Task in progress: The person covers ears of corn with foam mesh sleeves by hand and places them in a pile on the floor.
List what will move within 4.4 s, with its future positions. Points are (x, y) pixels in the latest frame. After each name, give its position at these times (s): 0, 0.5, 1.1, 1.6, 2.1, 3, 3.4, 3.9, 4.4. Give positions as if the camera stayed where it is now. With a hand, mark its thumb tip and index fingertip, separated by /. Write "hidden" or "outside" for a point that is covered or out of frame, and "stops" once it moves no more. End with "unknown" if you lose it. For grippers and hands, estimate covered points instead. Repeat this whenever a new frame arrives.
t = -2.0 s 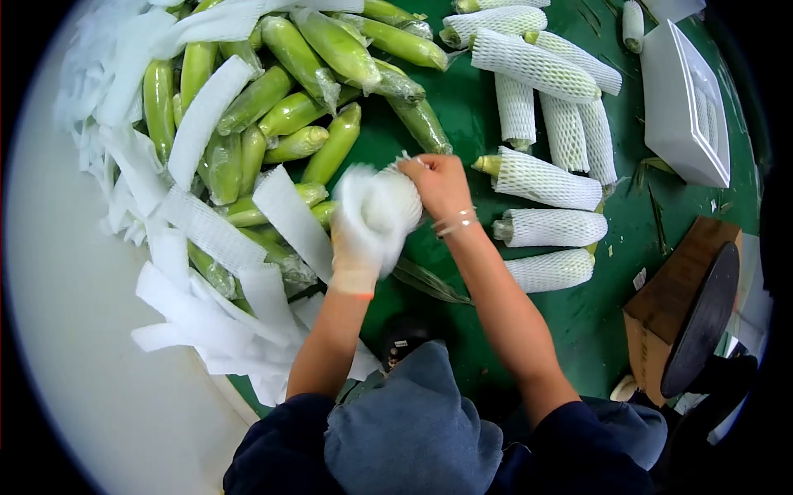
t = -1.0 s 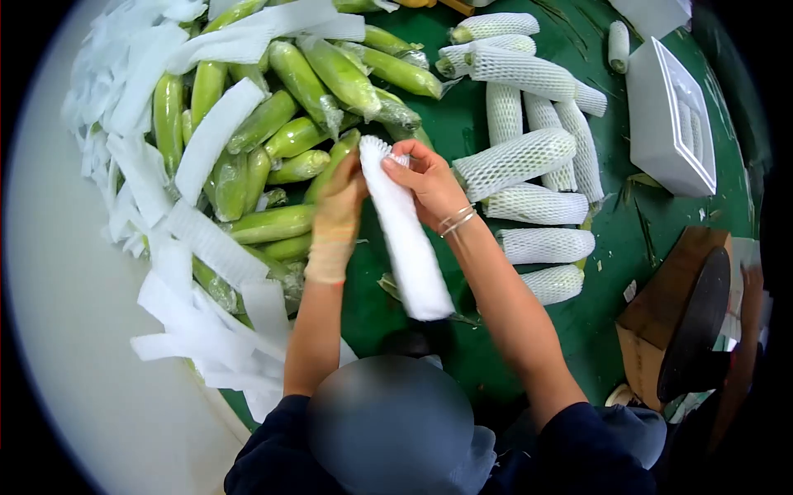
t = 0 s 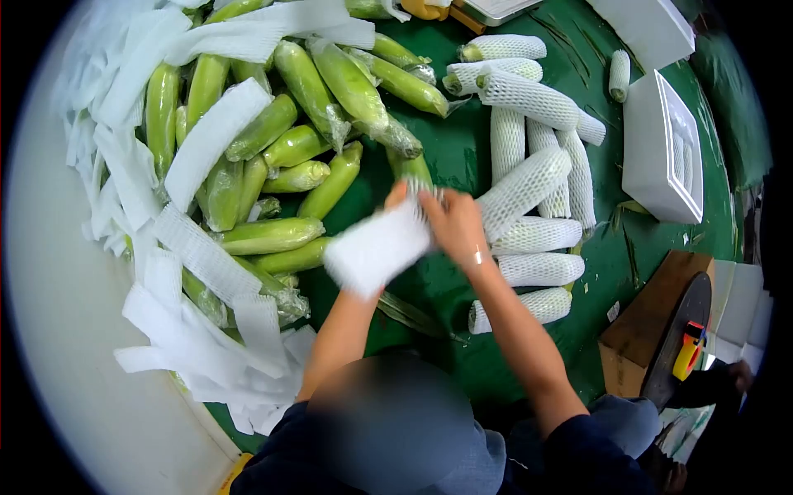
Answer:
ear of corn in plastic film: (409, 170) (370, 239) (511, 169) (531, 135) stops
white foam mesh sleeve: (378, 245) (335, 257) (511, 169) (531, 135) stops
ear of corn in plastic film: (310, 89) (310, 89) (310, 89) (310, 89) (315, 85) (393, 131) (395, 145) (374, 224) (522, 103)
white foam mesh sleeve: (212, 140) (212, 140) (212, 140) (212, 140) (206, 145) (435, 213) (413, 214) (374, 227) (521, 104)
left hand: (405, 182)/(424, 192) (334, 226)/(339, 225) (414, 162)/(400, 154) (266, 166)/(257, 149) (264, 180)/(252, 169) (378, 160)/(399, 157) (394, 178)/(395, 174) (375, 225)/(369, 209) (363, 221)/(356, 211)
right hand: (424, 195)/(435, 208) (385, 202)/(383, 212) (491, 170)/(458, 166) (310, 180)/(308, 110) (332, 132)/(379, 96) (410, 154)/(416, 159) (414, 174)/(421, 185) (409, 189)/(414, 195) (438, 166)/(419, 170)

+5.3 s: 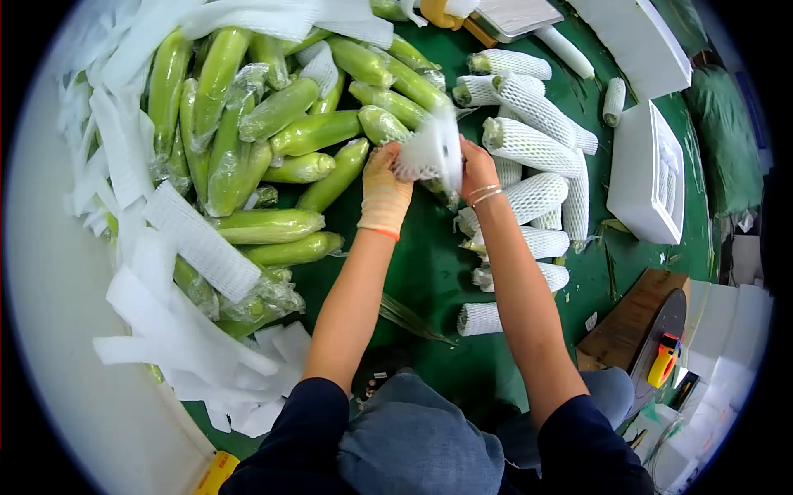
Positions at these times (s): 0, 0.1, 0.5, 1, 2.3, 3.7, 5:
ear of corn in plastic film: (394, 136) (396, 138) (399, 243) (415, 186) (517, 127) hidden hidden
white foam mesh sleeve: (431, 148) (447, 190) (391, 300) (415, 186) (517, 127) hidden hidden
left hand: (387, 145)/(392, 139) (408, 155)/(404, 161) (395, 253)/(404, 234) (379, 194)/(376, 174) (459, 139)/(463, 132) (529, 137)/(508, 126) (330, 266)/(328, 257)
right hand: (462, 130)/(447, 137) (441, 146)/(446, 161) (426, 228)/(441, 251) (414, 218)/(407, 231) (558, 54)/(557, 48) (474, 164)/(456, 140) (315, 229)/(297, 216)

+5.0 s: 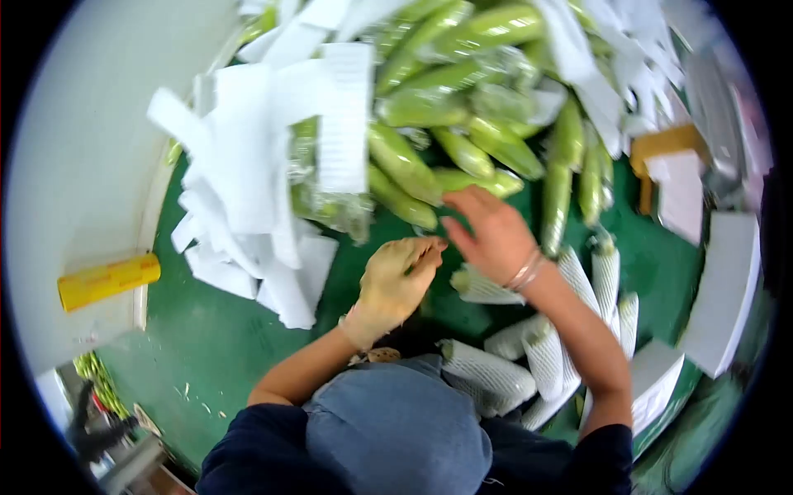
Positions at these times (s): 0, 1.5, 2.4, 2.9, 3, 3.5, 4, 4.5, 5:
ear of corn in plastic film: hidden hidden (576, 157) (576, 157) (577, 164) (552, 337) (502, 365) (482, 419) (482, 419)
white foam mesh sleeve: hidden hidden (606, 341) (587, 241) (572, 255) (601, 377) (516, 374) (482, 419) (482, 419)
white foam mesh sleeve: hidden hidden hidden (503, 190) (503, 190) (503, 190) (503, 190) (503, 190) (471, 249)

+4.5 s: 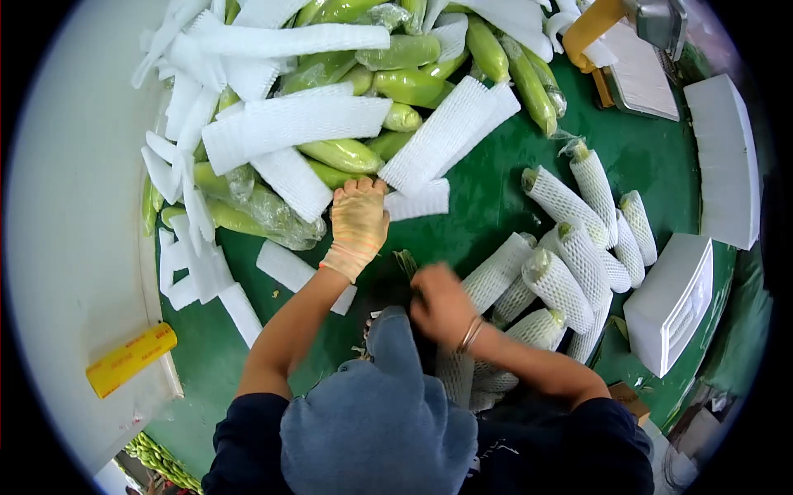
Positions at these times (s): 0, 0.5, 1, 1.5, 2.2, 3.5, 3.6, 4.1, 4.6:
ear of corn in plastic film: (530, 87) (530, 87) (530, 87) (555, 151) (564, 161) (467, 252) stops
white foam mesh sleeve: (436, 134) (413, 195) (577, 74) (546, 228) (571, 163) (467, 252) stops
ear of corn in plastic film: hidden (398, 143) (398, 143) (398, 143) (398, 143) (406, 142) (429, 133) (435, 138) (441, 143)
white foam mesh sleeve: (481, 124) (481, 124) (481, 124) (481, 124) (481, 124) (493, 102) (526, 129) (519, 110) (466, 163)
left hand: (384, 216)/(380, 194) (337, 274)/(333, 250) (541, 77)/(543, 86) (534, 199)/(540, 177) (533, 118)/(536, 123) (391, 148)/(397, 145) (413, 140)/(416, 135) (462, 120)/(464, 117) (446, 111)/(431, 111)
right hand: (427, 301)/(429, 280) (460, 152)/(471, 123) (575, 98)/(566, 90) (570, 162)/(573, 178) (550, 136)/(544, 135) (550, 132)/(541, 124) (528, 134)/(518, 126) (519, 128)/(501, 119) (458, 120)/(434, 108)

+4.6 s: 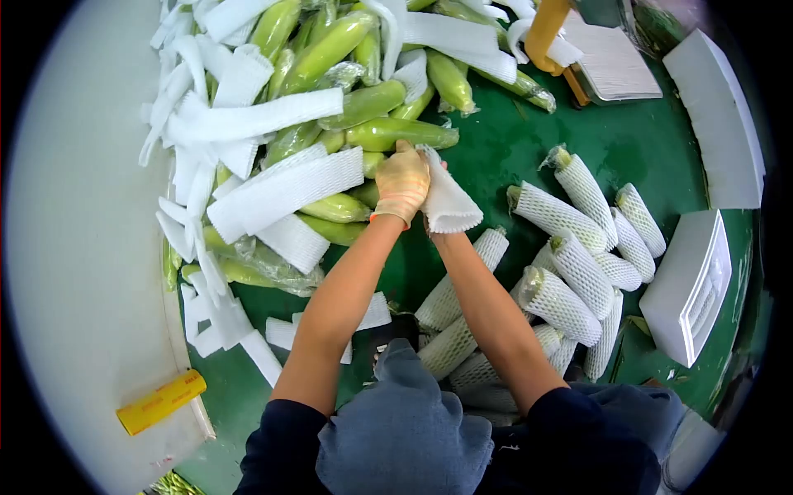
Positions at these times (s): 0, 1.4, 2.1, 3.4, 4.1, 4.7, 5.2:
ear of corn in plastic film: (424, 179) (429, 234) (509, 356) (509, 356) hidden hidden hidden
white foam mesh sleeve: (446, 196) (429, 234) (509, 356) (509, 356) hidden hidden hidden
ear of corn in plastic film: hidden (435, 140) (435, 140) (420, 127) (403, 265) (483, 375) (484, 370)
white foam mesh sleeve: (300, 186) (300, 186) (341, 242) (468, 179) (400, 263) (483, 375) (484, 370)
white foam mesh sleeve: (258, 188) (258, 188) (279, 227) (293, 224) (293, 224) (288, 225) (361, 196)
left hand: (417, 150)/(404, 153) (379, 211)/(379, 219) (334, 232)/(327, 222) (428, 145)/(423, 152) (371, 242)/(375, 246) (318, 221)/(300, 201) (350, 212)/(363, 196)
right hand: (428, 157)/(405, 150) (409, 201)/(421, 203) (382, 237)/(404, 190) (444, 155)/(461, 163) (405, 241)/(405, 244) (477, 366)/(456, 334) (403, 189)/(413, 180)

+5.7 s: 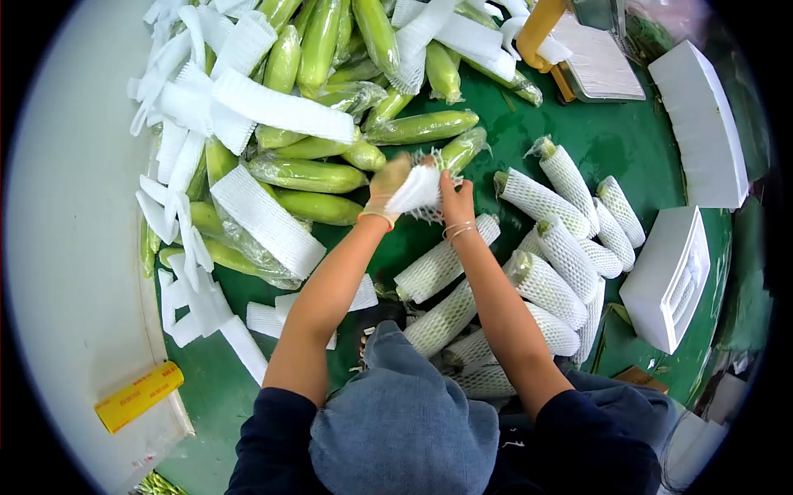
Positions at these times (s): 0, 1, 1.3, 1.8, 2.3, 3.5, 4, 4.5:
ear of corn in plastic film: (456, 156) (431, 202) (483, 380) stops
white foam mesh sleeve: (419, 188) (433, 202) (484, 379) stops
ear of corn in plastic film: (316, 205) (316, 205) (316, 205) (316, 205) hidden (337, 243) (334, 235) (356, 217)
white foam mesh sleeve: (268, 220) (268, 220) (263, 224) (345, 276) (300, 211) (322, 239) (333, 235) (355, 218)
left hand: (425, 172)/(420, 169) (434, 231)/(431, 225) (271, 227)/(235, 223) (319, 247)/(320, 232) (297, 219)/(307, 207) (309, 243)/(319, 222) (331, 246)/(326, 238) (351, 238)/(354, 237)
right hand: (450, 173)/(448, 183) (441, 229)/(446, 184) (507, 388)/(497, 353) (328, 221)/(327, 199) (337, 190)/(340, 196) (362, 213)/(364, 224) (370, 215)/(377, 227) (383, 217)/(391, 221)

